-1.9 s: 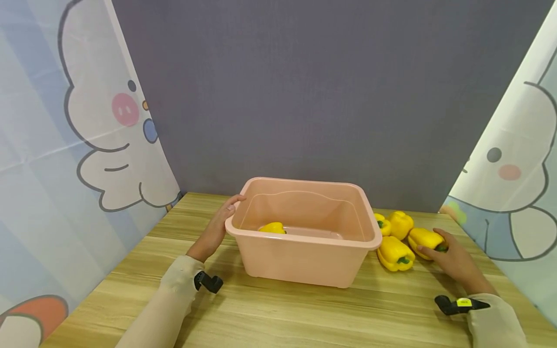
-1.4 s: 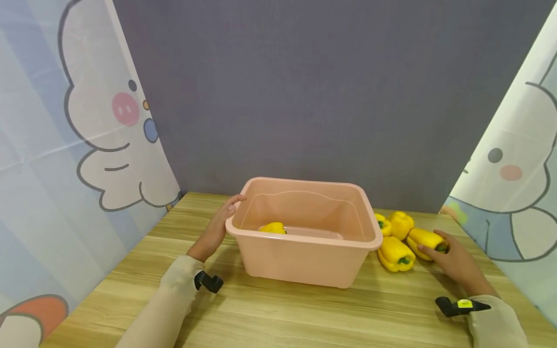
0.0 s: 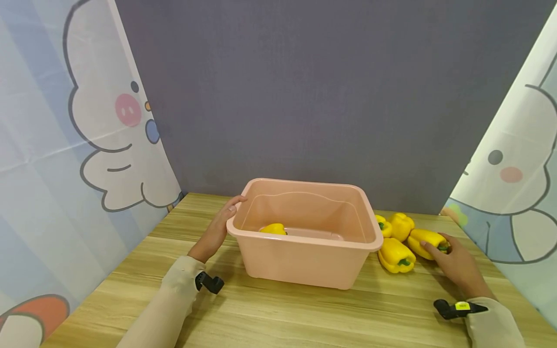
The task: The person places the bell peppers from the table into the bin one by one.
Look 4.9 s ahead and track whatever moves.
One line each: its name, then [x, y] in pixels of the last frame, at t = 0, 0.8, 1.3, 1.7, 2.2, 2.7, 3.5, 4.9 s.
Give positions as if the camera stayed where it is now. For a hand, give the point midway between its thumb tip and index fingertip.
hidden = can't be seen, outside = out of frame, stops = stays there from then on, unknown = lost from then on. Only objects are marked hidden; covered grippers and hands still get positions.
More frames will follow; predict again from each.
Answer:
yellow bell pepper: [428, 244] [428, 243] [428, 238] [426, 233] [422, 228] [415, 227] [405, 220] [398, 207]
right hand: [442, 242] [445, 241] [447, 238] [445, 233] [436, 229] [427, 226] [416, 217] [412, 206]

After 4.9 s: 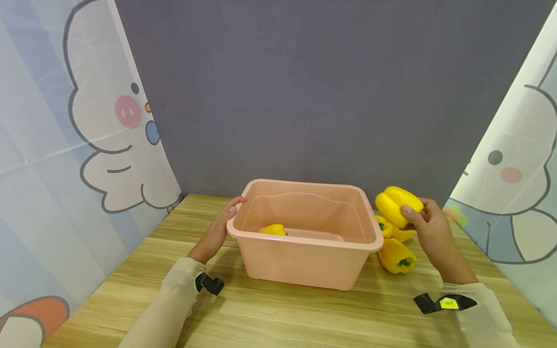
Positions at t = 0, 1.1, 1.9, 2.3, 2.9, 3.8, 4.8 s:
yellow bell pepper: [399, 207] [388, 198] [372, 195] [367, 195] [360, 196] [350, 201] [341, 201]
right hand: [412, 207] [398, 198] [385, 192] [378, 193] [369, 192] [355, 197] [342, 199]

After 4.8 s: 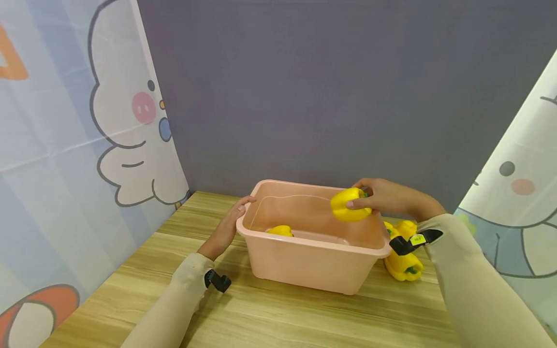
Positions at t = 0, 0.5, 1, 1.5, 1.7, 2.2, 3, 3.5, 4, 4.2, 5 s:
yellow bell pepper: [351, 205] [344, 205] [337, 205] [334, 204] [331, 205] [323, 207] [328, 237] stops
right hand: [352, 202] [344, 202] [337, 202] [332, 202] [330, 202] [323, 197] [377, 191] [403, 208] [407, 216] [409, 216] [414, 219]

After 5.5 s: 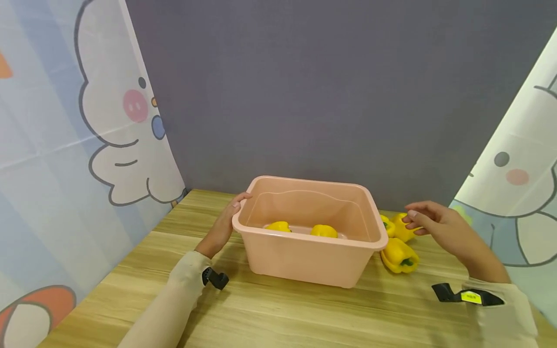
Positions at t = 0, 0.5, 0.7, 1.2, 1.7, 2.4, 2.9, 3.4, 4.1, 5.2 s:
right hand: [414, 213] [415, 219] [416, 222] [414, 230] [414, 236] [405, 244] [400, 249] [398, 252] [409, 250] [413, 247]

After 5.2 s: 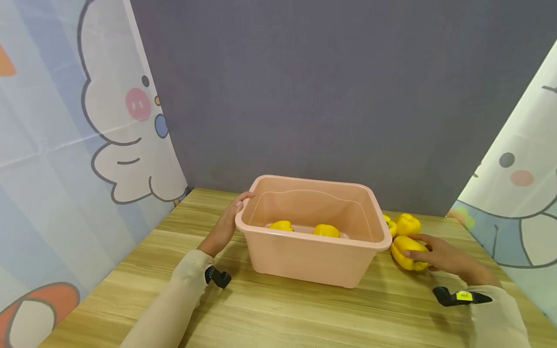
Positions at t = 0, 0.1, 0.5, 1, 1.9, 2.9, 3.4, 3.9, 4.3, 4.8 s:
yellow bell pepper: [410, 253] [410, 253] [408, 254] [408, 253] [408, 253] [410, 249] [412, 244] [414, 241] stops
right hand: [415, 248] [416, 248] [415, 248] [413, 250] [414, 248] [417, 245] [419, 239] [421, 236] [421, 235] [425, 232]

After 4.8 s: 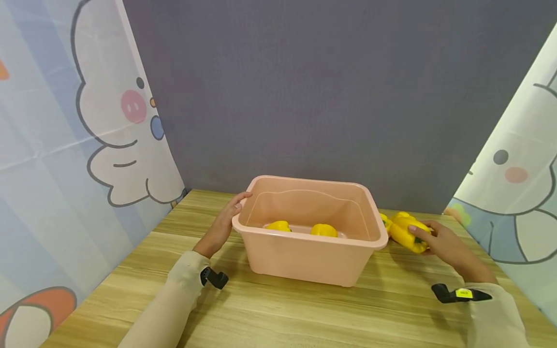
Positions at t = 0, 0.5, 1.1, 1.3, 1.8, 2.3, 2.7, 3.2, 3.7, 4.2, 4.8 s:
yellow bell pepper: [410, 235] [410, 233] [410, 228] [410, 226] [408, 220] [405, 213] [405, 207] [401, 204] [397, 201] [396, 197] [388, 193]
right hand: [421, 230] [422, 229] [422, 224] [421, 222] [419, 216] [417, 210] [418, 205] [414, 203] [410, 200] [408, 196] [400, 191]

